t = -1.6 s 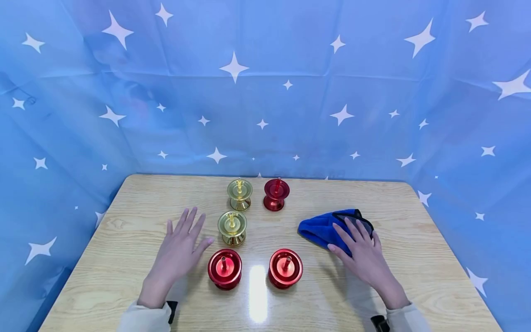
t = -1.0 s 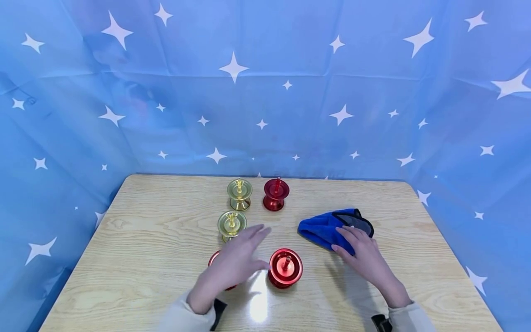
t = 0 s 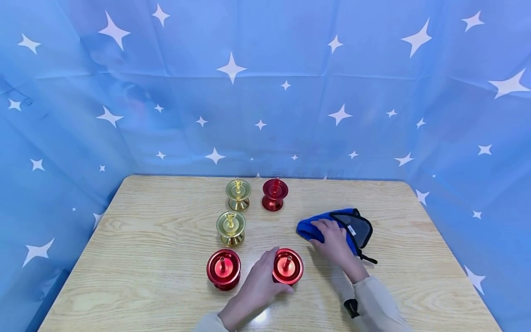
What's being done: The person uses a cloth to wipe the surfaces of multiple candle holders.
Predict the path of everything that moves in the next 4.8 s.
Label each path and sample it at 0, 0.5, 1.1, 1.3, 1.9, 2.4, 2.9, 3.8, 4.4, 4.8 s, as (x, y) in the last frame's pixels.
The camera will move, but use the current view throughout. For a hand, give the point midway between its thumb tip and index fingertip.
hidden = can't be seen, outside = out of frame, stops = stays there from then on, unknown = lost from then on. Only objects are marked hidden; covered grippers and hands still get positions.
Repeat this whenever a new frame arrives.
red metal candle holder: (286, 267) (286, 268) (286, 270) (287, 270) (286, 268) (291, 260) (295, 256) (291, 258) stops
blue cleaning cloth: (336, 228) (335, 228) (337, 228) (337, 230) (336, 231) (327, 234) (308, 239) (298, 237) stops
left hand: (293, 268) (293, 269) (294, 271) (294, 272) (295, 270) (300, 262) (306, 254) stops
right hand: (317, 232) (317, 229) (315, 228) (317, 233) (323, 249) (336, 238) (321, 246) (306, 254) (307, 253) (311, 251)

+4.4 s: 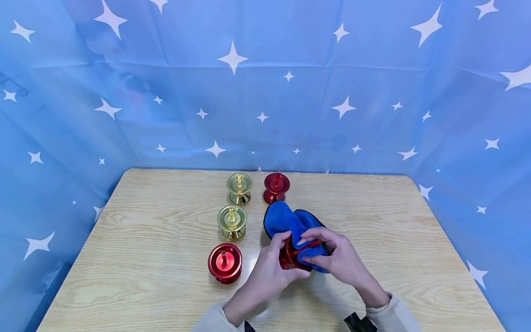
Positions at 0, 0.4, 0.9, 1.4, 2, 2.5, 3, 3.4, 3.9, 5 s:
red metal candle holder: (292, 255) (292, 254) (291, 252) (292, 255) (289, 253) (285, 245) (285, 239) (287, 242) (287, 241) (290, 238)
blue cleaning cloth: (299, 231) (300, 233) (312, 237) (303, 240) (304, 240) (316, 235) (306, 259) stops
left hand: (309, 253) (307, 252) (303, 250) (302, 251) (304, 249) (293, 243) (295, 238) (299, 242) (298, 239) (300, 233)
right hand: (309, 249) (313, 247) (324, 237) (307, 249) (314, 246) (331, 228) (309, 236) (310, 242) (309, 241) (316, 235)

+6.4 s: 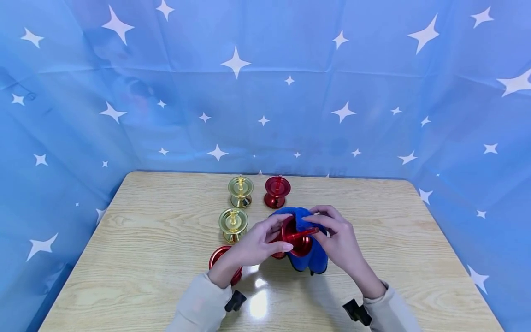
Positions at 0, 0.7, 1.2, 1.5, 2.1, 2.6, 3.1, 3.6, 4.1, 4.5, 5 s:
red metal candle holder: (294, 239) (292, 232) (294, 244) (293, 239) (296, 250) (284, 225) (284, 226) (277, 219) (286, 227) stops
blue cleaning cloth: (311, 249) (307, 257) (313, 243) (311, 248) (305, 234) (298, 255) (301, 255) (304, 244) (307, 256) stops
left hand: (299, 229) (302, 224) (300, 236) (299, 229) (300, 238) (293, 223) (294, 222) (280, 204) (294, 221) (294, 225) (294, 230)

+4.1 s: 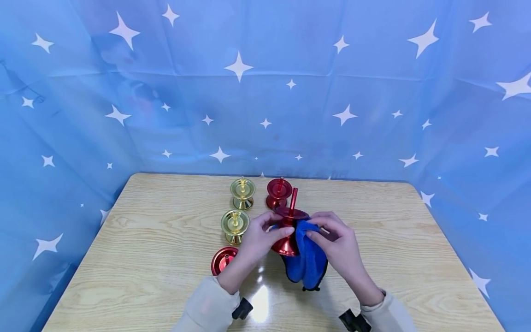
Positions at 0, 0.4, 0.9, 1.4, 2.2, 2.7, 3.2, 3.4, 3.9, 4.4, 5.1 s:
red metal candle holder: (288, 228) (289, 228) (288, 231) (294, 230) (294, 231) (289, 233) (291, 235) (288, 235) (292, 239) (291, 241) (288, 253)
blue cleaning cloth: (309, 256) (307, 257) (310, 257) (297, 262) (298, 262) (306, 262) (304, 262) (308, 259) (308, 264) (311, 264) (341, 241)
left hand: (296, 222) (295, 226) (296, 231) (300, 228) (297, 227) (296, 229) (298, 230) (297, 232) (295, 229) (298, 230) (295, 251)
right hand: (314, 227) (314, 228) (311, 233) (314, 235) (314, 237) (314, 237) (315, 237) (314, 239) (316, 242) (318, 244) (363, 226)

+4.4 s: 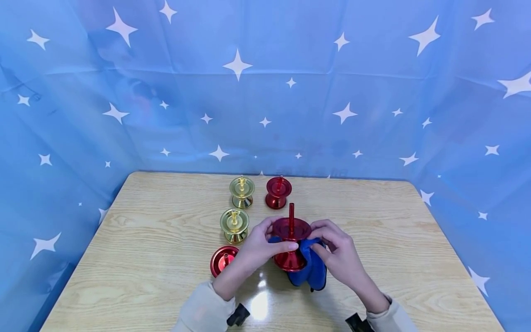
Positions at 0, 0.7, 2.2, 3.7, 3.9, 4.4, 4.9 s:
red metal candle holder: (290, 241) (288, 253) (281, 269) stops
red metal candle holder: (226, 264) (226, 264) (226, 264) (240, 253) (253, 237) (281, 224) (278, 226)
blue cleaning cloth: (310, 264) (340, 240) (337, 244) (337, 241) (332, 232) (308, 221) (302, 223)
left hand: (298, 229) (294, 251) (271, 251) (247, 249) (261, 234) (291, 221) (289, 223)
right hand: (317, 244) (362, 225) (361, 227) (363, 221) (360, 213) (321, 214) (304, 224)

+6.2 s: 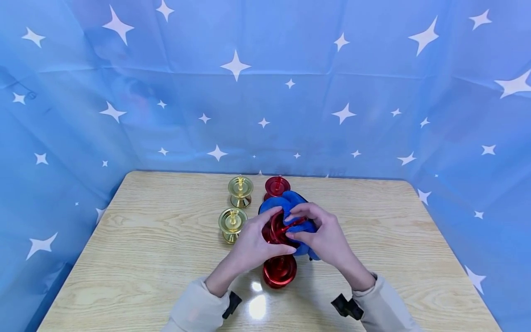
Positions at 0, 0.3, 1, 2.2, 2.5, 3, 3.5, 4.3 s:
blue cleaning cloth: (296, 220) (296, 218) (317, 232) (301, 225) (297, 224) (300, 225) (313, 225) (299, 239)
left hand: (295, 227) (297, 227) (288, 224) (292, 224) (294, 226) (293, 226) (283, 221) (290, 221)
right hand: (295, 224) (297, 224) (326, 204) (305, 227) (303, 228) (306, 227) (325, 209) (303, 228)

